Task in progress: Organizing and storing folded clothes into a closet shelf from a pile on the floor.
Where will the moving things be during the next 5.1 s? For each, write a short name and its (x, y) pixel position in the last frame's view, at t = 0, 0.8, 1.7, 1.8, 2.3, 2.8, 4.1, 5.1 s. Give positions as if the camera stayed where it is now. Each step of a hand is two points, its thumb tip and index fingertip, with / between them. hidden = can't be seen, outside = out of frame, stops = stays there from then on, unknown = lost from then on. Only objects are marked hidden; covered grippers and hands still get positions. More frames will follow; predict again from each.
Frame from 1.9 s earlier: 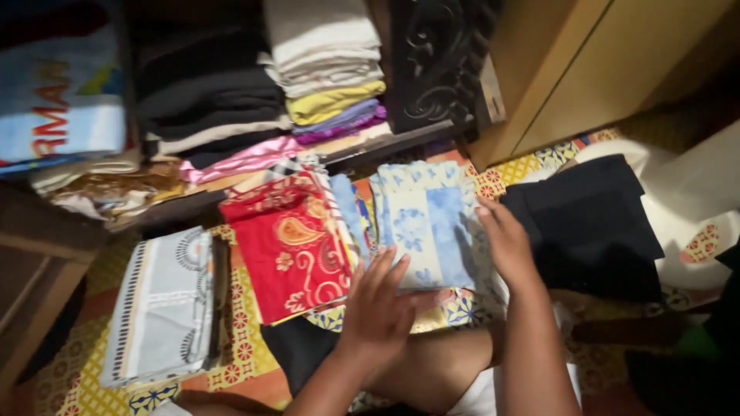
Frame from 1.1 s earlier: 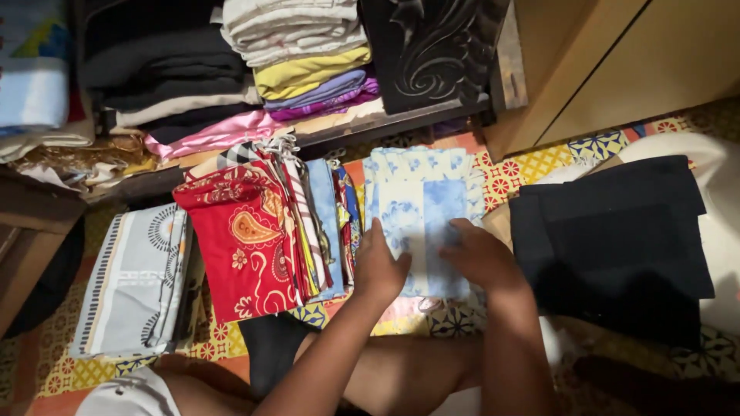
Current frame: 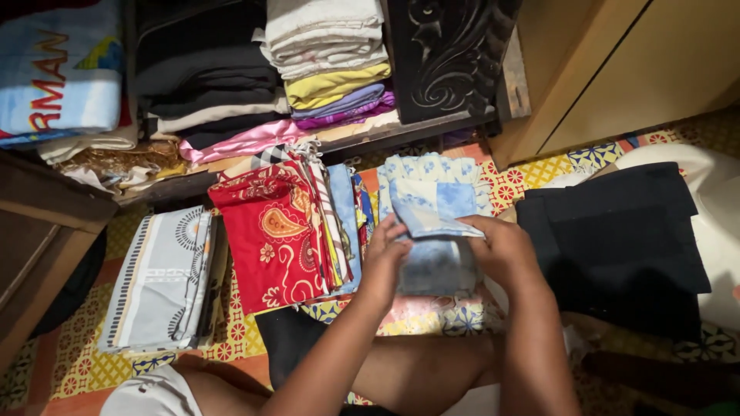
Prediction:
blue and cream floral ruffled pillowcase: (432, 214) (470, 264) (446, 215) (452, 222) (452, 230) (457, 196) (443, 223) (408, 288)
left hand: (409, 245)/(391, 215) (429, 262)/(448, 246) (402, 218)/(410, 223) (412, 226)/(418, 231) (402, 237)/(396, 238) (402, 259)/(410, 229) (422, 245)/(411, 234) (383, 316)/(409, 264)
right hand: (471, 234)/(453, 221) (486, 268)/(482, 257) (495, 231)/(512, 187) (480, 256)/(488, 215) (476, 237)/(480, 235) (511, 226)/(499, 201) (474, 226)/(499, 225) (469, 386)/(487, 315)

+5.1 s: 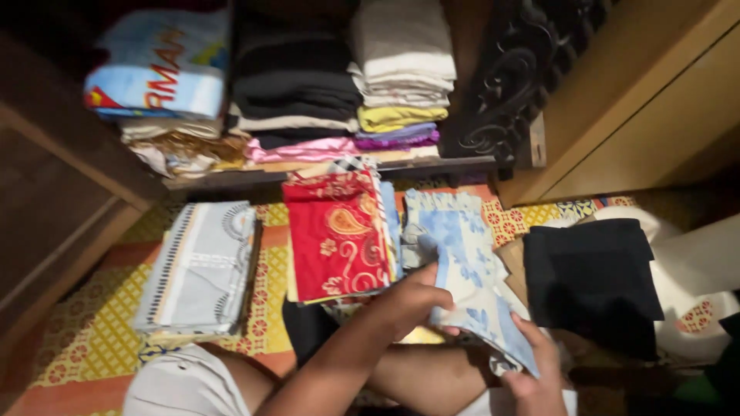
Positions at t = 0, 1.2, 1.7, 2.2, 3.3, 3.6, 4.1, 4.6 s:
blue and cream floral ruffled pillowcase: (474, 283) (338, 253) (308, 195) (296, 60) (294, 40) (288, 43) (297, 53) (297, 53)
left hand: (454, 304)/(465, 268) (289, 276)/(297, 240) (246, 214)/(255, 174) (234, 55)/(228, 57) (250, 59)/(244, 33) (262, 82)/(257, 78) (279, 205)/(257, 162) (375, 301)/(363, 252)
right hand: (506, 373)/(519, 317) (353, 277)/(397, 244) (327, 214)/(353, 173) (326, 74)/(344, 60) (316, 55)/(343, 1) (306, 81)/(321, 63) (317, 164)/(329, 116) (458, 251)/(483, 201)

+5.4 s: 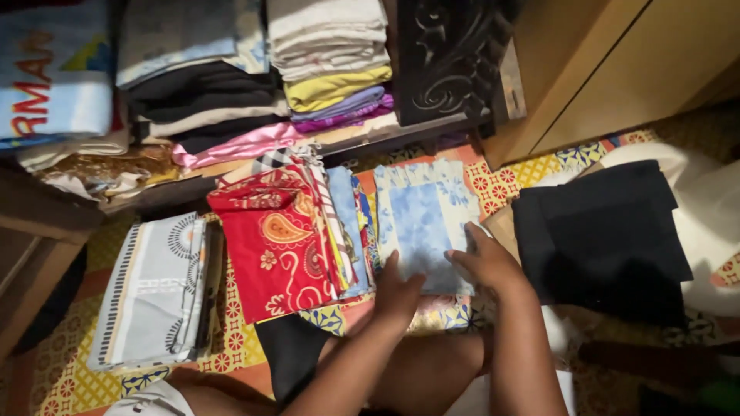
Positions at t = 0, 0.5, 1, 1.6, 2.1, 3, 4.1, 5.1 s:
blue and cream floral ruffled pillowcase: (425, 225) (425, 225) (428, 228) (427, 224) (430, 213) (455, 255) (321, 237) (268, 236)
left hand: (425, 276)/(397, 252) (419, 269)/(388, 233) (413, 265)/(379, 249) (420, 258)/(409, 255) (424, 241)/(410, 219) (404, 260)/(417, 253) (259, 280)/(271, 250) (186, 288)/(189, 236)
right hand: (448, 253)/(463, 224) (448, 253)/(469, 228) (451, 254)/(467, 229) (460, 253)/(467, 228) (464, 227)/(482, 223) (474, 261)/(492, 213) (312, 270)/(344, 214) (253, 268)/(281, 191)

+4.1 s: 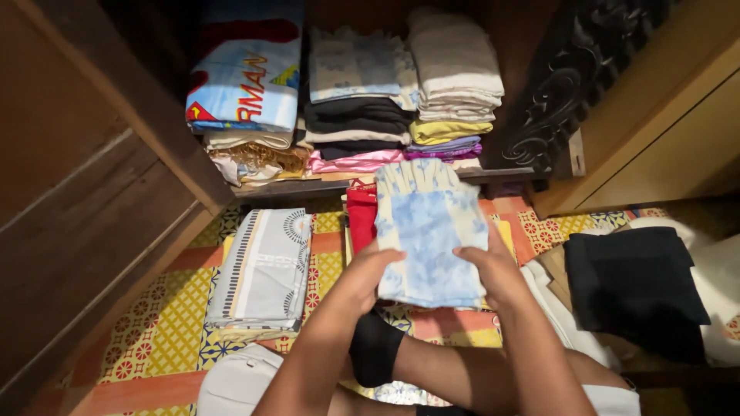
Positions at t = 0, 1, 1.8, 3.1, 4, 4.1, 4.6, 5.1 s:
blue and cream floral ruffled pillowcase: (430, 237) (401, 223) (357, 58) (353, 51) (361, 61) stops
left hand: (408, 251)/(404, 236) (373, 241)/(363, 209) (319, 61)/(297, 48) (324, 85)/(326, 95) (338, 144)/(326, 99) (351, 164)/(336, 122) (371, 279)/(354, 241) (385, 278)/(378, 240)
right hand: (454, 248)/(472, 215) (421, 236)/(442, 187) (384, 57)/(415, 34) (373, 84)/(380, 78) (376, 133)/(375, 91) (374, 151)/(375, 107) (378, 258)/(381, 221) (375, 246)/(375, 218)

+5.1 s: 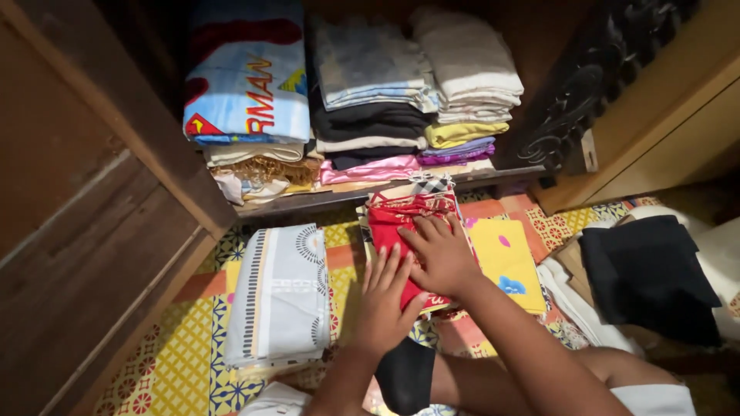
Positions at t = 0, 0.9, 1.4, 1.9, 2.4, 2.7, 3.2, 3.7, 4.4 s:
left hand: (424, 295)/(410, 254) (427, 285)/(411, 238) (426, 293)/(396, 240) stops
right hand: (405, 260)/(401, 230) (418, 255)/(421, 224) (405, 256)/(403, 219) (408, 224)/(418, 183) (410, 226)/(422, 186) stops

